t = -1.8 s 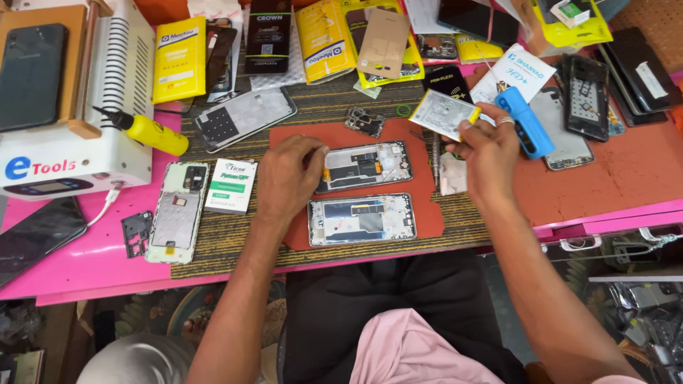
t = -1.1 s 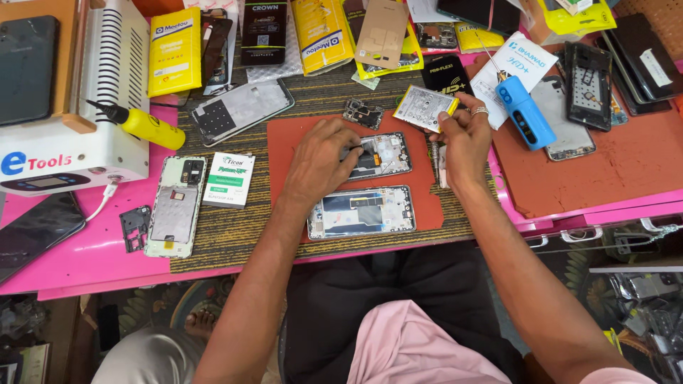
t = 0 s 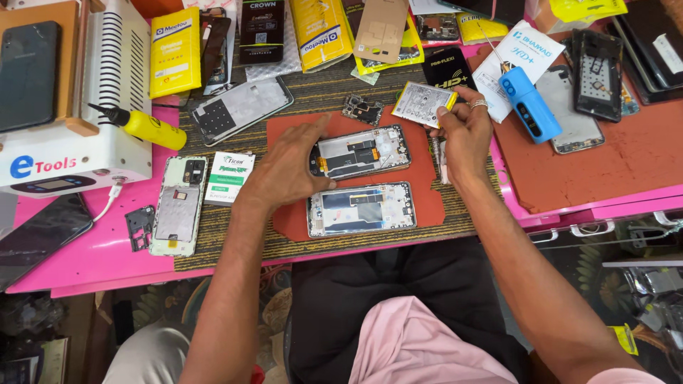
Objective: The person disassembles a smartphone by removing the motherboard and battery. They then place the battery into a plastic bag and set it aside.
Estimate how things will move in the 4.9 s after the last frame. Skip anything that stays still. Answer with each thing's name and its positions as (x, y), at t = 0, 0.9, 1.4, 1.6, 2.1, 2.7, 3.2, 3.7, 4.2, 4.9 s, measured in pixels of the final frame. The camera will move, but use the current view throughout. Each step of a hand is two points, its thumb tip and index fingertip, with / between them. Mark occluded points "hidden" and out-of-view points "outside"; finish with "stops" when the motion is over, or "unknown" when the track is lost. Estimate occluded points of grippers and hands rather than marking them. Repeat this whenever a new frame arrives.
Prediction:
phone midframe with black and orange flex cable: (360, 153) (365, 127) (390, 138) (388, 149) (375, 143) (341, 8) (344, 151) stops
left hand: (330, 190)/(325, 111) (353, 173)/(338, 90) (376, 174)/(373, 98) (372, 174)/(380, 106) (361, 177)/(370, 110) (335, 46)/outside (330, 177)/(333, 102) (337, 177)/(316, 105) (336, 179)/(319, 115) (335, 179)/(320, 116)

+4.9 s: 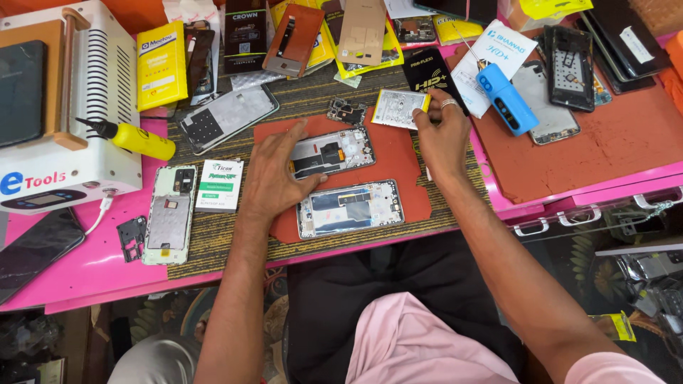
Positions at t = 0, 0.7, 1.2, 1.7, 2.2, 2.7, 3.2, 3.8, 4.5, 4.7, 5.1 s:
white phone battery with yellow edges: (400, 109) (387, 112) (389, 117) stops
yellow squeeze bottle with black nozzle: (139, 140) (139, 140) (139, 140) (139, 140) (139, 140) (139, 130) (316, 146) (420, 169) (410, 172) stops
left hand: (321, 180)/(303, 118) (321, 181)/(305, 125) (324, 182)/(310, 126) (325, 182)/(310, 125) (285, 143)/(260, 116) (159, 124)/(139, 142) (322, 163)/(296, 137) (327, 184)/(305, 120) stops
right hand: (417, 112)/(429, 90) (412, 133)/(421, 96) (450, 137)/(452, 120) (509, 115)/(527, 87) (394, 170)/(394, 143) (388, 189)/(382, 161) (381, 185)/(381, 142) (405, 181)/(411, 151) (392, 182)/(407, 160) (392, 183)/(405, 162) (393, 182)/(407, 166)

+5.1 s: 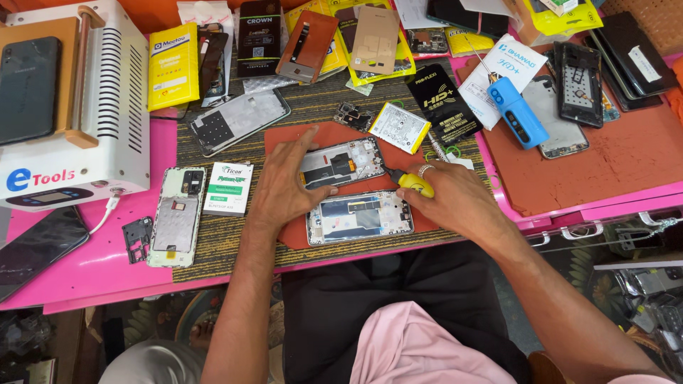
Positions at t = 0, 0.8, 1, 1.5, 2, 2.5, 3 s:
yellow squeeze bottle with black nozzle: (414, 183) (410, 183) (407, 180) (403, 166) (404, 153) (454, 163) (627, 130)
right hand: (401, 193)/(414, 177) (396, 191)/(413, 183) (395, 189)/(413, 180) (396, 180)/(421, 168) (396, 170)/(423, 156) (449, 171)/(447, 136) (620, 125)/(672, 103)

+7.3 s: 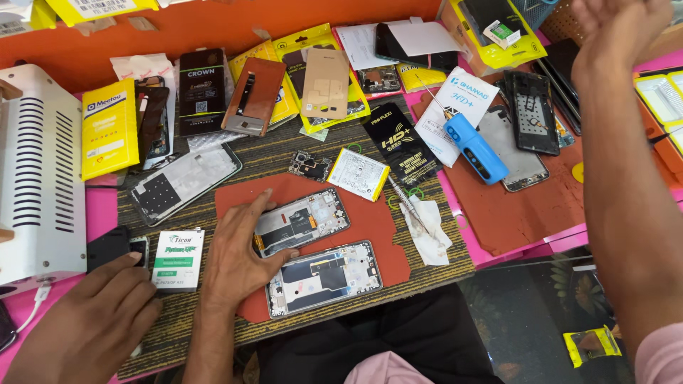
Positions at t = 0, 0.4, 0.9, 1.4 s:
thin metal hand tool: hidden (486, 130) (423, 228) (422, 242)

